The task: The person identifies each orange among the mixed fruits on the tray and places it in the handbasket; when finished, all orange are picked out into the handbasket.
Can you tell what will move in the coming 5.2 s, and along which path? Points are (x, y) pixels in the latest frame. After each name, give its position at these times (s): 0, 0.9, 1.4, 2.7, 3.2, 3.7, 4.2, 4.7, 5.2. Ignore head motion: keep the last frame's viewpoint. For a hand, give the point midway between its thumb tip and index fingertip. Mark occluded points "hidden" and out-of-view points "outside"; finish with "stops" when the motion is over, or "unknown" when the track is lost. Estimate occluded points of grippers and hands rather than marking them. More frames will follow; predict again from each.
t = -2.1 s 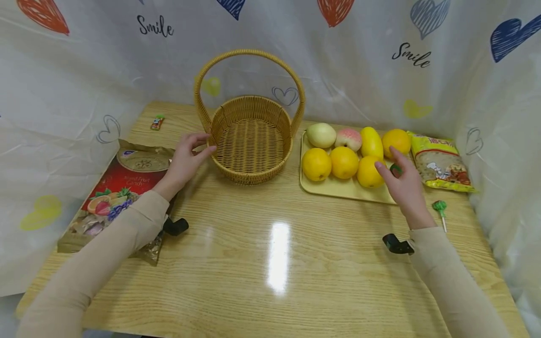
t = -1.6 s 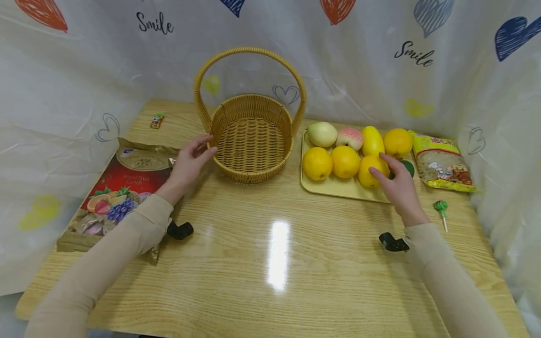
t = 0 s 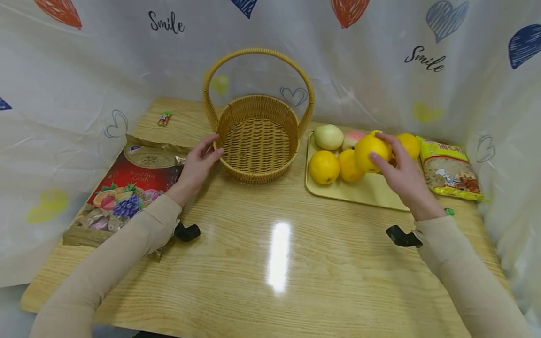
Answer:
orange: (372, 153) (264, 121) (258, 124) (240, 124) stops
right hand: (372, 143) (257, 110) (250, 112) (236, 110) (254, 132) (350, 138) (389, 158) (370, 162) (357, 158)

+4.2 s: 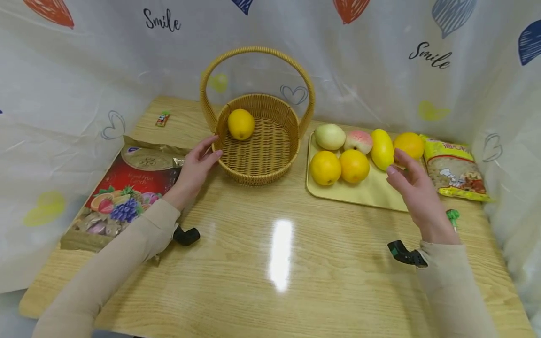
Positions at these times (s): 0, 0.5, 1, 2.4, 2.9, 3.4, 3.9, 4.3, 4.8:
orange: (354, 166) (354, 166) (354, 166) (357, 170) (364, 163) (355, 158) (323, 153) (280, 130) (269, 113)
right hand: (392, 158) (372, 163) (359, 158) (358, 162) (366, 153) (357, 148) (322, 145) (276, 118) (264, 100)

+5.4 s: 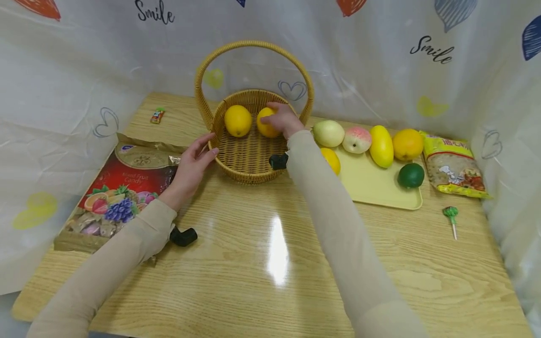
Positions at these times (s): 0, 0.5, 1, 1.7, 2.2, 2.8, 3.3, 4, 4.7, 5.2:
right hand: (262, 110) (262, 113) (261, 110) (250, 101) (298, 129) (354, 159) (354, 159) (333, 157) (323, 155) (323, 155)

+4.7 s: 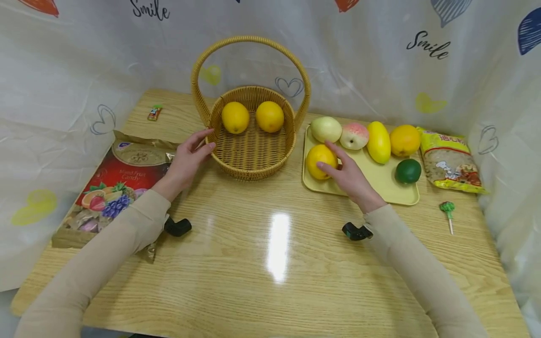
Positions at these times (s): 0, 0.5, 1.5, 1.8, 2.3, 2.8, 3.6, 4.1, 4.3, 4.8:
orange: (321, 161) (322, 162) (322, 151) (305, 143) (264, 128) (241, 138) (234, 151) stops
right hand: (321, 152) (320, 152) (320, 138) (302, 131) (253, 114) (227, 128) (223, 143) (229, 139) (239, 139) (295, 160)

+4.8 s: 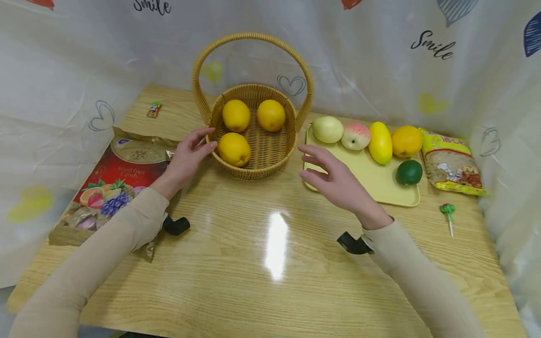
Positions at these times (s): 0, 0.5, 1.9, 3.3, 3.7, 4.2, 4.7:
orange: (407, 141) (407, 141) (406, 142) (411, 138) (422, 125) (404, 128) (385, 135)
right hand: (297, 160) (358, 145) (408, 127) (412, 122) (423, 111) (406, 114) (384, 124)

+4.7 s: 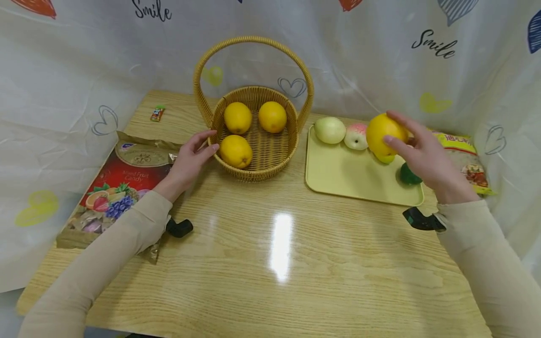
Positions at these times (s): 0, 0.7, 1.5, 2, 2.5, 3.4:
orange: (386, 135) (335, 141) (272, 126) (266, 128) (265, 140) (268, 146)
right hand: (385, 124) (332, 132) (264, 116) (256, 116) (253, 133) (255, 141)

